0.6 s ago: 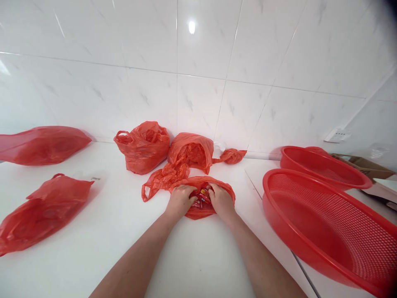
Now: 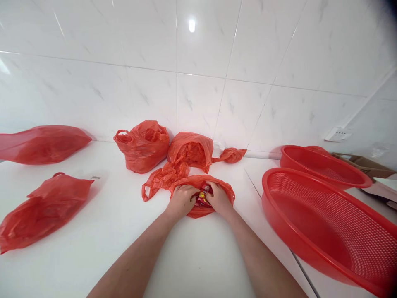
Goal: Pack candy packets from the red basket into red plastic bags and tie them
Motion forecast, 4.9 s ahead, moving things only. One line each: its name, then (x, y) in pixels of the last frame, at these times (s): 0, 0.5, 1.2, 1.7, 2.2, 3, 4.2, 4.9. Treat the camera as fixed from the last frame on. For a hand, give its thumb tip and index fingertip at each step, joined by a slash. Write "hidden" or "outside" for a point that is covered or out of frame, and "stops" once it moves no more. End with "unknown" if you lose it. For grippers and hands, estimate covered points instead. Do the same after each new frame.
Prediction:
left hand: (193, 197)/(202, 194) (195, 198)/(200, 197) (196, 200)/(198, 198) (199, 196)/(199, 179) (196, 194)/(195, 186) (193, 192)/(197, 186) (191, 189)/(196, 188) (191, 187)/(196, 181)
right hand: (209, 193)/(206, 182) (210, 188)/(205, 186) (209, 187)/(204, 184) (207, 189)/(200, 187) (209, 189)/(207, 183) (211, 188)/(208, 183) (211, 184)/(207, 188) (209, 188)/(207, 182)

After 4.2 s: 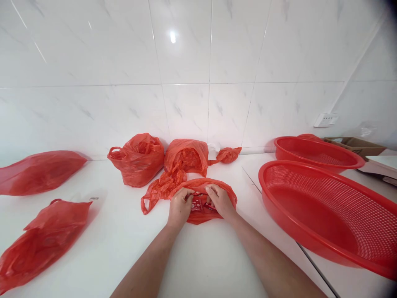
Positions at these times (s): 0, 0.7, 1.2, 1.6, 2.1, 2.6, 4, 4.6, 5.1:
left hand: (190, 195)/(195, 194) (190, 194)/(194, 187) (189, 194)/(191, 187) (185, 193)/(190, 188) (194, 196)/(199, 189) (199, 200)/(198, 186) (198, 195)/(195, 186) (199, 197)/(197, 186) (200, 199)/(196, 187)
right hand: (208, 188)/(205, 192) (207, 192)/(204, 186) (204, 196)/(201, 191) (208, 202)/(200, 193) (203, 195)/(198, 196) (206, 189)/(207, 193) (208, 191)/(206, 194) stops

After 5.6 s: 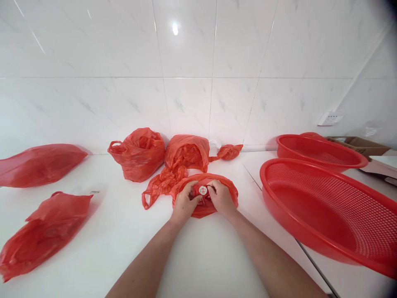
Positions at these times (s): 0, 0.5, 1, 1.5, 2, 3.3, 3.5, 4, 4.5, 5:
red candy packet with white pattern: (201, 202) (201, 202) (201, 202) (201, 202) (201, 202) (197, 198) (197, 197) (195, 196) (189, 196) (185, 195)
red candy packet with round logo: (202, 190) (202, 191) (202, 191) (202, 191) (205, 189) (208, 188) (208, 188) (211, 189) (209, 191) hidden
right hand: (210, 187)/(208, 191) (211, 187)/(207, 191) (210, 187)/(207, 191) (211, 187)/(208, 191) (212, 186)/(210, 190) (215, 184)/(212, 188) (216, 184)/(213, 188) (219, 187)/(213, 186) (214, 188)/(212, 187) (203, 189)/(203, 192)

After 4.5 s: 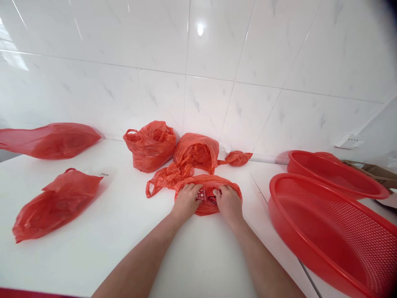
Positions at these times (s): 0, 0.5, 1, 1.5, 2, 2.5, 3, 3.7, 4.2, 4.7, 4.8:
red candy packet with white pattern: (201, 195) (201, 191) (205, 188) (206, 188) (205, 192) (204, 192) (204, 192) (205, 192) (205, 192) (208, 189) (208, 190)
left hand: (198, 200)/(203, 187) (201, 195)/(206, 182) (199, 194)/(200, 178) (197, 193)/(200, 178) (197, 194)/(202, 179) (196, 195)/(202, 180) (196, 194)/(202, 181) (197, 191)/(200, 179) (196, 190)/(200, 180) (197, 203)/(196, 190) (195, 203)/(197, 190)
right hand: (220, 191)/(217, 190) (210, 190)/(209, 193) (215, 188)/(214, 194) (214, 188)/(216, 197) (214, 189)/(219, 200) (214, 188)/(218, 200) (213, 189)/(217, 200) (214, 188)/(218, 199) (216, 188)/(219, 199) stops

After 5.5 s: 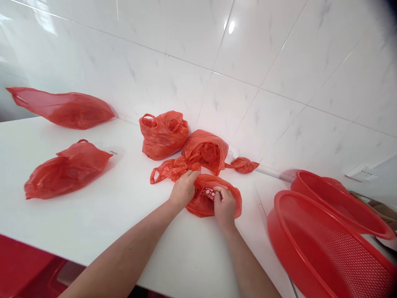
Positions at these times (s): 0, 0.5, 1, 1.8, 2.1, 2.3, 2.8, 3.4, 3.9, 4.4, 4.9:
red candy packet with white pattern: (209, 193) (206, 189) (199, 191) (198, 194) stops
dark red candy packet with white label: hidden hidden hidden (195, 194) (198, 195) (204, 192) (204, 189) (207, 192) (207, 189) (206, 190) (208, 192)
left hand: (187, 185)/(200, 175) (195, 196)/(196, 189) (194, 198)/(197, 190) (201, 182)/(199, 182) (203, 183)/(202, 182) (204, 185)/(205, 186) (204, 182)/(202, 186) (205, 188)/(206, 190) (206, 185)/(203, 187) (210, 188)/(207, 191) (209, 186)/(206, 192)
right hand: (218, 192)/(213, 189) (214, 192)/(210, 186) (204, 197)/(199, 197) (207, 194)/(202, 197) (204, 195)/(204, 201) (209, 192)/(208, 196) (212, 191)/(211, 197) (216, 195)/(216, 200) (213, 191)/(217, 201) stops

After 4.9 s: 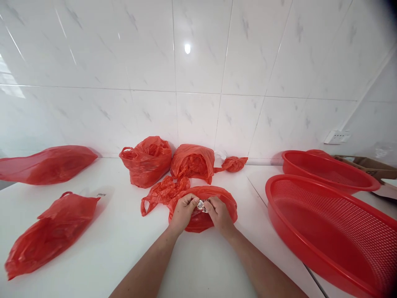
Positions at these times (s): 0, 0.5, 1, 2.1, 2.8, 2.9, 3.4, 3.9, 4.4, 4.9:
left hand: (199, 199)/(199, 206) (202, 199)/(198, 208) (199, 197)/(197, 206) (199, 194)/(198, 201) (193, 201)/(197, 197) (192, 201)/(196, 197) (192, 200)/(195, 197) (191, 199)/(194, 197) stops
right hand: (205, 202)/(209, 211) (204, 201)/(208, 213) (202, 201)/(204, 211) (208, 194)/(205, 202) (208, 211)/(205, 200) (209, 208)/(204, 204) (215, 195)/(212, 198) (211, 200)/(206, 191) (205, 206)/(204, 188) (209, 209)/(210, 188)

